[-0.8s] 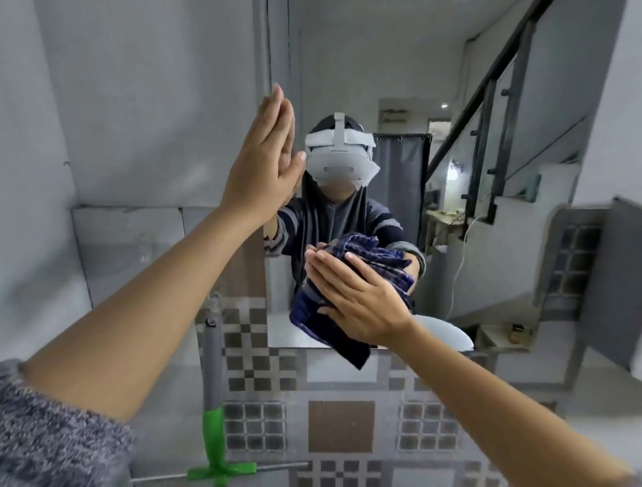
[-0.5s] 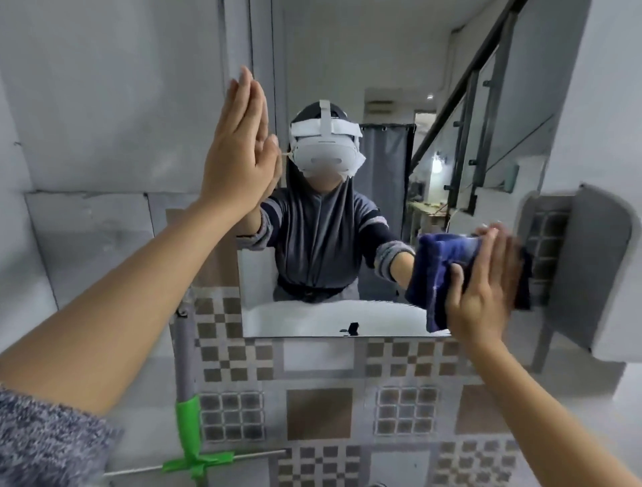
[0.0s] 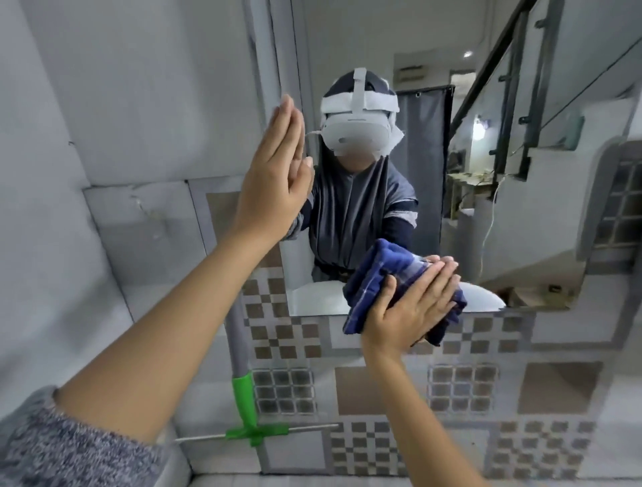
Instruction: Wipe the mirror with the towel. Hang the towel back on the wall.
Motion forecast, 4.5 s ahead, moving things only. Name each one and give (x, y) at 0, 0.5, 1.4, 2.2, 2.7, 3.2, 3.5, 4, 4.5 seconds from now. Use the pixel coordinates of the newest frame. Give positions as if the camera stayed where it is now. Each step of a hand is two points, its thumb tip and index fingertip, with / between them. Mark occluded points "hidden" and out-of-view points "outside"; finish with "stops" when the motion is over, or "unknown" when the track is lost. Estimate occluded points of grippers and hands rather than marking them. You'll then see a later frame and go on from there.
blue plaid towel: (399, 289) (318, 309) (298, 370) outside outside (142, 271) (156, 234) (158, 249) (136, 258)
left hand: (305, 156)/(296, 109) (278, 295)/(271, 276) (287, 299)/(297, 279) (236, 443)/(256, 413) (147, 482)/(162, 457) (69, 213)/(87, 206) (88, 190)/(115, 196) (117, 208)/(123, 200) (116, 216)/(126, 205)
right hand: (397, 271)/(436, 261) (299, 293)/(328, 263) (317, 337)/(317, 304) (283, 467)/(280, 470) (214, 436)/(214, 446) (125, 189)/(128, 195) (147, 172)/(148, 183) (162, 197)/(155, 200) (131, 224)/(147, 198)

